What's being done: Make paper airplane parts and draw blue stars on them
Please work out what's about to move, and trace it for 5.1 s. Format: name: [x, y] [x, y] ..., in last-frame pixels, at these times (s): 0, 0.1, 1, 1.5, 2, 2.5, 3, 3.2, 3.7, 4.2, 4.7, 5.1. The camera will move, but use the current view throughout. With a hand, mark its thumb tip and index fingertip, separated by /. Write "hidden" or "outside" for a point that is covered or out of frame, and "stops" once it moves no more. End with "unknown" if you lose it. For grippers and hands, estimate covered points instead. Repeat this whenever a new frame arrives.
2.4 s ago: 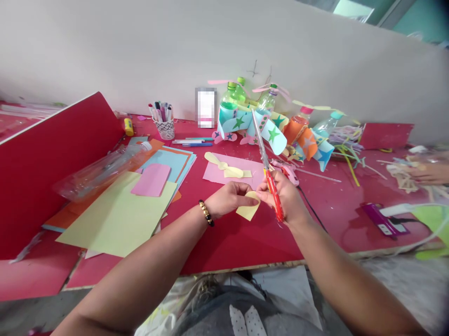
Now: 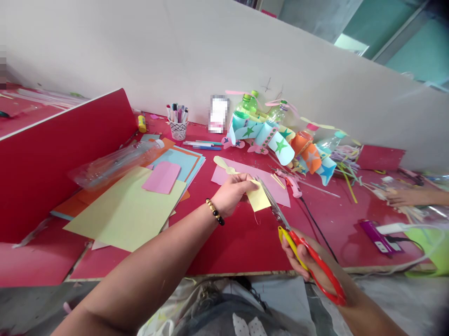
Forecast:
scissors with red and yellow handles: [290, 233] [290, 233] [290, 234] [282, 229] stops
folded yellow paper wing cutout: [258, 196] [258, 196] [258, 196] [253, 191] [258, 205] [243, 217] [236, 220] stops
left hand: [262, 187]/[251, 189] [262, 187]/[251, 189] [262, 187]/[252, 189] [255, 179]/[248, 184] [263, 195]/[258, 199] [209, 256]/[210, 254] [171, 327]/[174, 282] [186, 307]/[196, 276] [180, 279]/[179, 281] [139, 280]/[140, 278] [157, 291]/[162, 282] [150, 299]/[151, 300]
right hand: [296, 241]/[285, 252] [296, 241]/[286, 252] [288, 239]/[288, 249] [285, 238]/[286, 227] [263, 212]/[261, 211] [246, 218]/[249, 225] [240, 222]/[246, 229] [239, 222]/[245, 229] [240, 222]/[245, 229] [240, 221]/[246, 229] stops

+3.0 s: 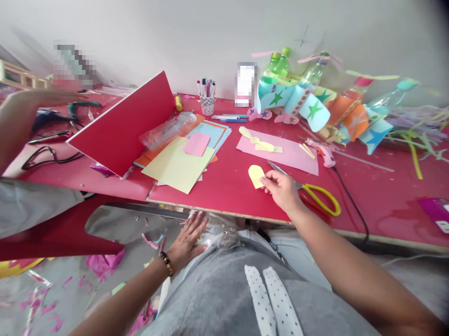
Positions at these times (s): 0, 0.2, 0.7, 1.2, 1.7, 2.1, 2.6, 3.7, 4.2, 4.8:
folded yellow paper wing cutout: [257, 176] [256, 176] [256, 176] [257, 176] [256, 175] [256, 175] [257, 174] [266, 166] [271, 143] [267, 144]
left hand: [207, 246]/[208, 220] [216, 236]/[223, 219] [211, 220]/[211, 223] [184, 217]/[185, 217] [196, 223]/[199, 220] [192, 226]/[193, 229] [194, 223]/[195, 223] [246, 172]/[242, 174] [277, 139]/[270, 148] [271, 145]/[263, 151]
right hand: [260, 178]/[265, 185] [259, 177]/[264, 185] [259, 178]/[264, 185] [260, 177]/[265, 184] [260, 176]/[265, 184] [260, 175]/[265, 183] [261, 175]/[266, 182] [269, 169]/[271, 176] [275, 149]/[277, 152] [274, 149]/[274, 146]

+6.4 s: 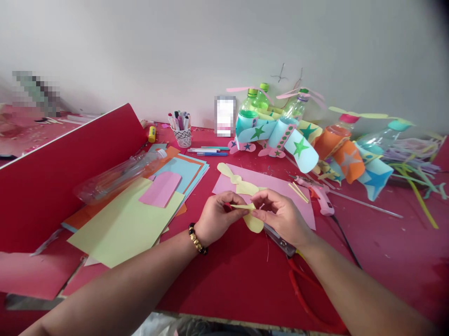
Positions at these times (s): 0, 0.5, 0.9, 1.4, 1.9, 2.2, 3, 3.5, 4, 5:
folded yellow paper wing cutout: [250, 214] [248, 210] [249, 210] [250, 208] [242, 198] [245, 203] [246, 205] [248, 205] [251, 209] [253, 204]
left hand: [250, 209]/[246, 209] [251, 211]/[249, 209] [251, 209]/[248, 210] [251, 209]/[248, 213] [241, 195]/[236, 203] [245, 201]/[241, 206] [245, 202]/[243, 205] [249, 205]/[244, 209] [249, 210]/[247, 207] [251, 212]/[245, 212]
right hand: [251, 211]/[252, 203] [252, 208]/[252, 210] [250, 210]/[253, 213] [251, 207]/[258, 215] [254, 210]/[258, 217] [253, 220]/[262, 220] [251, 209]/[254, 212] [259, 201]/[263, 200] [262, 209]/[260, 209] [259, 212]/[265, 200]

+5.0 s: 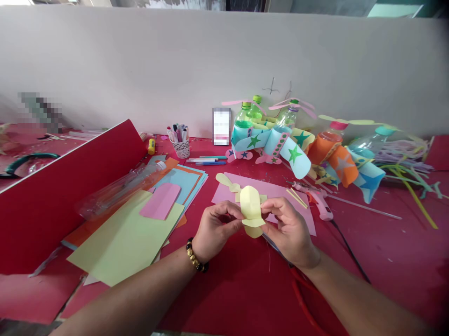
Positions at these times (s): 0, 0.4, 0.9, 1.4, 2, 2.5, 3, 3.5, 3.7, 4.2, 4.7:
folded yellow paper wing cutout: [252, 213] [252, 212] [250, 210] [246, 218] [247, 218] [248, 219] [249, 219] [246, 218] [242, 215] stops
left hand: [249, 221]/[244, 222] [249, 222]/[242, 219] [249, 221]/[243, 217] [247, 215]/[239, 214] [248, 216]/[241, 215] [249, 216]/[241, 215] [249, 218]/[241, 215] [246, 212]/[242, 215] [242, 209]/[239, 216] [243, 209]/[240, 213] [241, 207]/[238, 211]
right hand: [258, 221]/[263, 209] [256, 220]/[260, 209] [255, 220]/[258, 209] [253, 221]/[256, 205] [253, 218]/[255, 206] [253, 219]/[255, 206] [254, 217]/[256, 206] [259, 212]/[255, 201] [252, 214]/[252, 206] [252, 215]/[255, 221] [252, 219]/[260, 227]

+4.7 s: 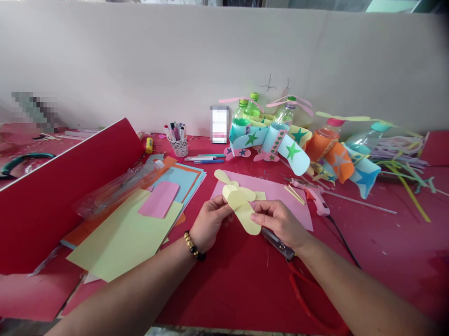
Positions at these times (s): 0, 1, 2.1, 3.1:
scissors with red and yellow handles: [293, 259] [293, 259] [407, 283] [400, 277]
folded yellow paper wing cutout: [242, 209] [243, 228] [235, 231] [235, 231]
left hand: [239, 204]/[237, 208] [245, 222]/[239, 224] [226, 205]/[233, 202] [222, 208]/[236, 202]
right hand: [250, 215]/[258, 224] [309, 222]/[313, 224] [408, 304]/[411, 287] [247, 264]/[245, 224]

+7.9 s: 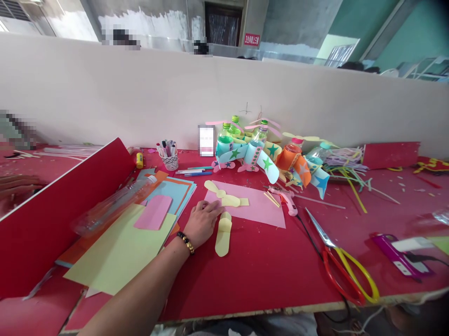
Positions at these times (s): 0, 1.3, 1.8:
left hand: [214, 215]/[225, 209] [214, 216]/[226, 210] [205, 204]/[211, 202]

